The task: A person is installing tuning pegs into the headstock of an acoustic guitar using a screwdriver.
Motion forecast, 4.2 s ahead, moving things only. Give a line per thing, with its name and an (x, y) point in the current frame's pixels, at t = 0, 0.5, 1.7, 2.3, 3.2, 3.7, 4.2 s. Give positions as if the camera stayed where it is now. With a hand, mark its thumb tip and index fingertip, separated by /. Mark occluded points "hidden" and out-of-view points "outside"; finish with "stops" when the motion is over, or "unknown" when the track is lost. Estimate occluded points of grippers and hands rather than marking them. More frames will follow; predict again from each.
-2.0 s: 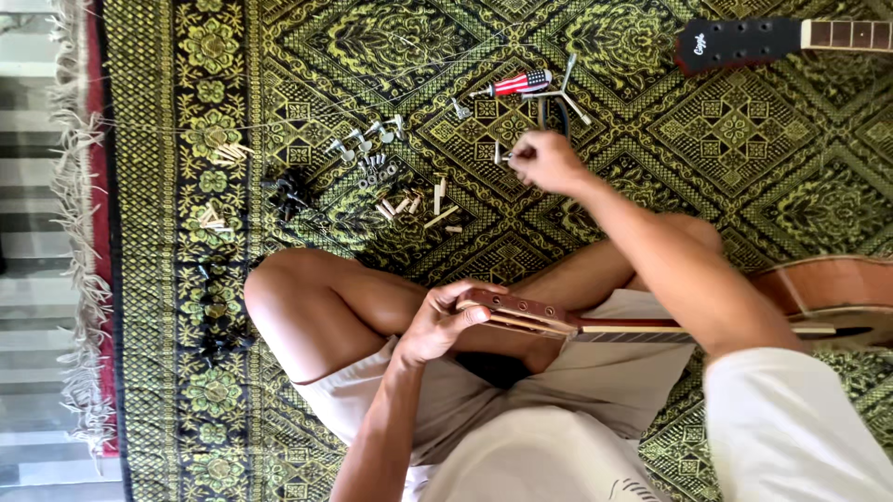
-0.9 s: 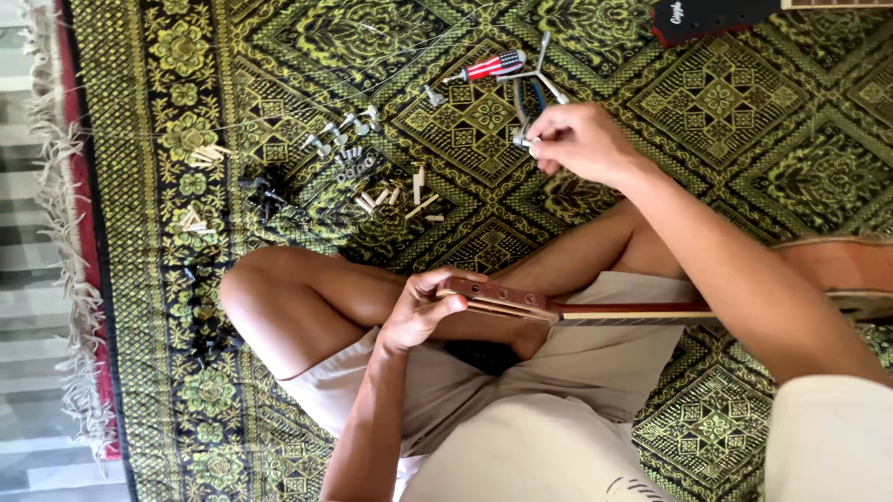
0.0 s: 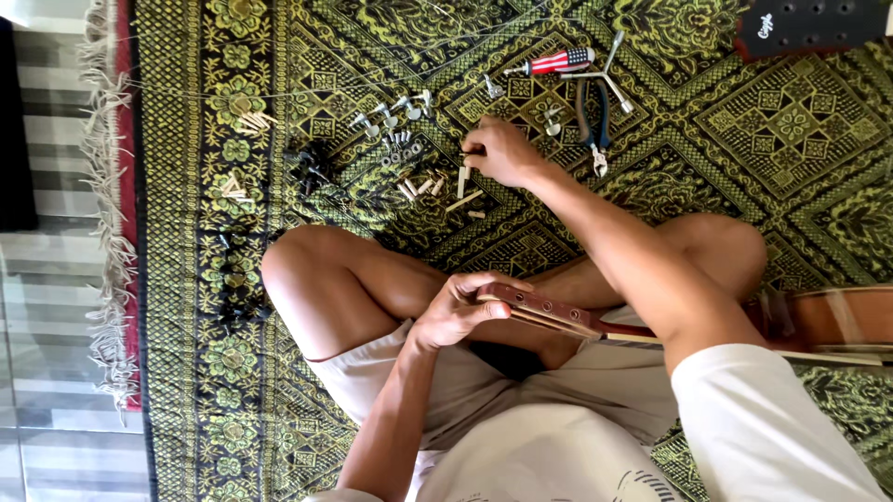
brown acoustic guitar: (784, 323) (864, 333) (774, 324) (770, 327) (766, 326) (770, 313) (766, 323)
gold tuning peg with black knob: (467, 165) (535, 158) (574, 291) (573, 291) (573, 287) (569, 272) (571, 282)
left hand: (512, 312)/(526, 289) (513, 307)/(528, 282) (513, 289)/(524, 273) (515, 294)/(526, 276) (512, 288)/(522, 275) (511, 271)/(522, 261) (511, 282)/(521, 266)
right hand: (467, 161)/(467, 147) (542, 159)/(530, 152) (579, 297)/(570, 283) (574, 300)/(579, 295) (587, 288)/(570, 272) (584, 283)/(569, 265) (585, 299)/(570, 283)

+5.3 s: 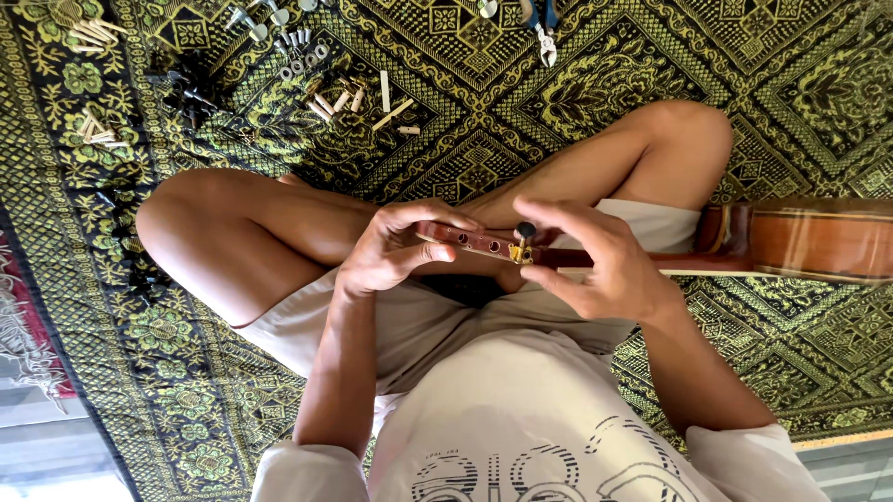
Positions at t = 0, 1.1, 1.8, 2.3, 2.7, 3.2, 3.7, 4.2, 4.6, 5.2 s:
brown acoustic guitar: (726, 240) (731, 235) (724, 236) (723, 236) (723, 234) (751, 197) (745, 211) (756, 220) (759, 209) (745, 207)
gold tuning peg with black knob: (522, 248) (527, 219) (527, 218) (525, 218) (521, 219) (509, 195) (498, 170) (495, 191) (488, 190) (485, 191)
left hand: (457, 258)/(469, 228) (506, 239)/(454, 168) (520, 234)/(476, 173) (519, 233)/(476, 175) (519, 234)/(475, 181) (503, 197)/(463, 148) (502, 190)/(465, 149) (504, 208)/(470, 163) (495, 206)/(458, 159) (492, 210)/(455, 162)
right hand: (522, 276)/(518, 217) (558, 249)/(547, 217) (557, 245)/(550, 217) (558, 244)/(549, 216) (555, 247)/(545, 218) (543, 223)/(549, 203) (533, 223)/(542, 180) (549, 112)/(540, 83) (490, 5)/outside (487, 17)/(491, 8)

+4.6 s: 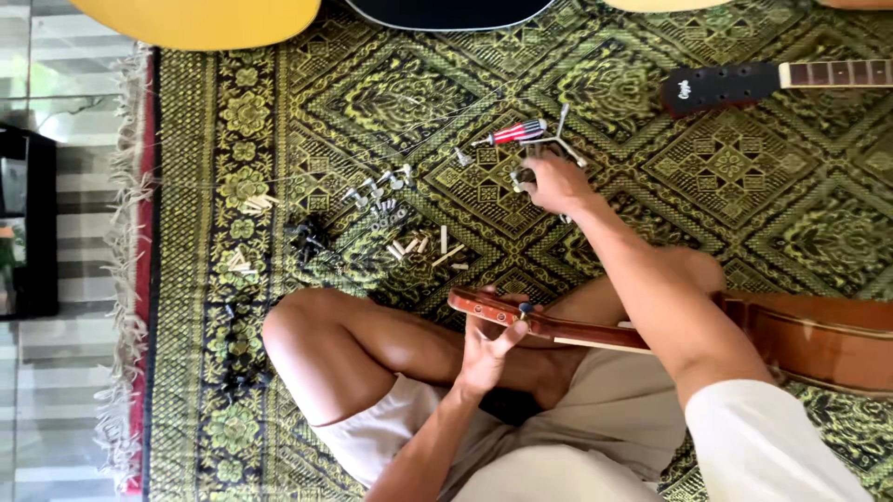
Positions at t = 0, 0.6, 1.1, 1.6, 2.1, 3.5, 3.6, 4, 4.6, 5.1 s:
brown acoustic guitar: (754, 332) (741, 330) (723, 325) (711, 319) (739, 317) (708, 320) (703, 317) (703, 314) (705, 315) (707, 322)
right hand: (523, 185)/(522, 172) (521, 192)/(524, 186) (453, 190)/(450, 189) (390, 208)/(382, 213) (497, 110)/(491, 101) (409, 211)/(403, 211) (400, 209)/(393, 214) (386, 214)/(398, 222) (394, 211)/(398, 218) (403, 210)/(403, 213)

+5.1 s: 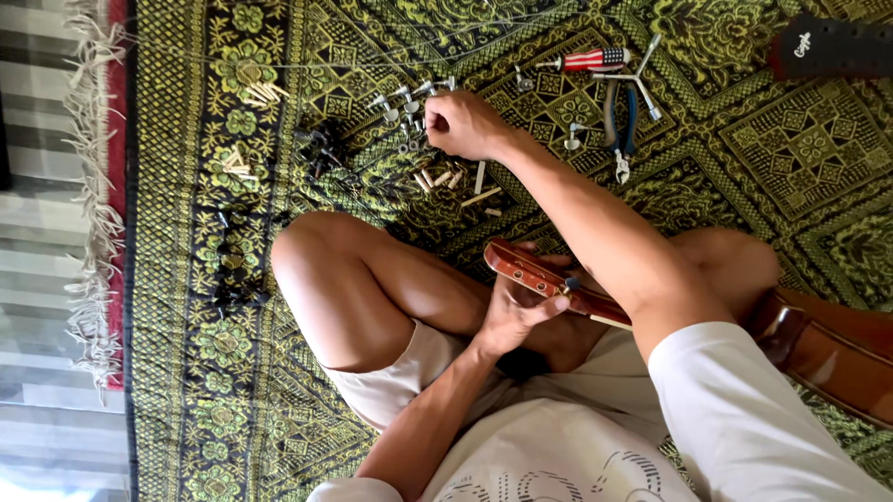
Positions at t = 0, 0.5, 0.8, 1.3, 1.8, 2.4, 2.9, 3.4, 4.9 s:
brown acoustic guitar: (784, 335) (766, 313) (764, 318) (763, 327) (774, 327) (788, 343) (797, 336) (844, 372) (766, 366)
gold tuning peg with black knob: (568, 287) (567, 283) (568, 286) (566, 289) (570, 286) (574, 281) (588, 279) (598, 287) (626, 299)
left hand: (564, 301)/(538, 251) (567, 301)/(536, 247) (569, 300)/(541, 244) (571, 300)/(541, 241) (572, 299)/(542, 239) (572, 293)/(543, 245) (585, 295)/(550, 238) (600, 299)/(558, 230) (636, 312)/(582, 252)
right hand: (436, 130)/(436, 134) (396, 144)/(395, 150) (362, 181)/(359, 189) (361, 178)/(370, 189) (362, 180)/(370, 189) (462, 98)/(463, 100) (596, 285)/(596, 281) (609, 290)/(603, 282) (638, 301)/(640, 286)

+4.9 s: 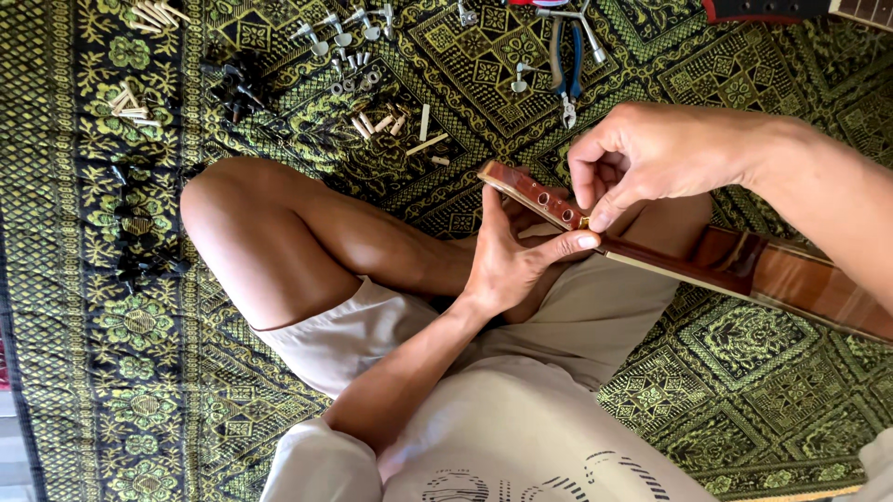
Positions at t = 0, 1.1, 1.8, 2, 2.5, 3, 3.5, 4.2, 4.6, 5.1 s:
brown acoustic guitar: (733, 265) (789, 232) (796, 243) (808, 256) (845, 262) stops
gold tuning peg with black knob: (585, 222) (537, 236) (546, 234) (603, 223) (618, 219) stops
American flag screwdriver: outside outside outside outside outside outside outside (622, 30) (671, 273) (676, 276)
left hand: (591, 242)/(535, 188) (528, 260)/(498, 207) (537, 255)/(502, 204) (583, 246)/(531, 195) (540, 191)/(473, 145) (597, 159)/(599, 143) (485, 145)/(491, 150) (483, 154)/(493, 158) (582, 199)/(584, 209) (589, 213)/(588, 220)
right hand: (592, 233)/(594, 217) (549, 178)/(553, 173) (546, 178)/(553, 174) (560, 166)/(568, 157) (584, 174)/(586, 161) (608, 151)/(604, 151) (549, 16)/outside (625, 49)/(639, 24) (664, 292)/(697, 255) (671, 290)/(699, 258)

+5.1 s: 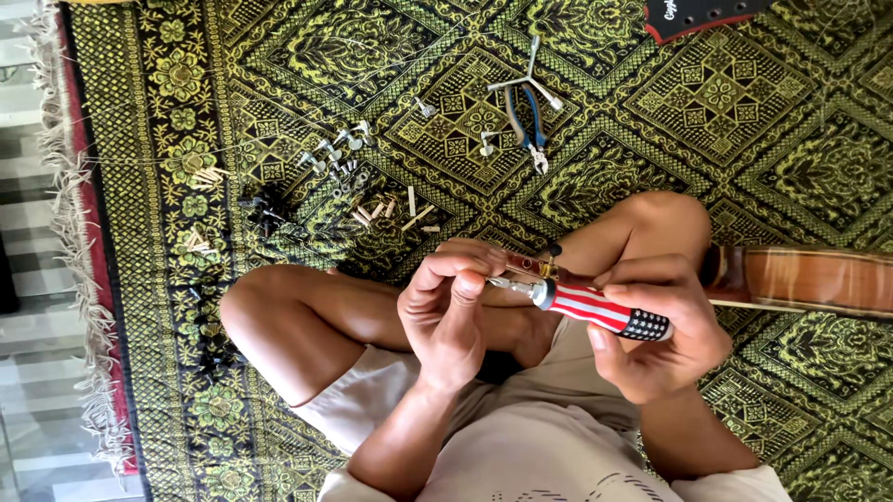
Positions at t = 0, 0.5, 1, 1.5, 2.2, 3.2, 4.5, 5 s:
brown acoustic guitar: (728, 276) (728, 276) (728, 276) (728, 276) (728, 276) (813, 286) (781, 285) (763, 281)
American flag screwdriver: (594, 308) (592, 311) (589, 301) (578, 305) (678, 264) (683, 246) (636, 250) (617, 250)
small screw: (488, 279) (489, 282) (496, 271) (492, 271) (582, 235) (572, 259) (567, 268) (560, 265)
left hand: (475, 273)/(488, 276) (473, 275)/(485, 277) (484, 269)/(491, 271) (483, 269)/(495, 270) (440, 279)/(409, 266) (539, 280)/(488, 239) (549, 280)/(493, 241) (552, 280)/(495, 241)
right hand: (582, 324)/(606, 289) (584, 327)/(606, 294) (585, 313)/(600, 310) (580, 319)/(600, 313) (681, 287)/(721, 252) (708, 260)/(765, 212) (641, 269)/(719, 223) (616, 271)/(682, 225)

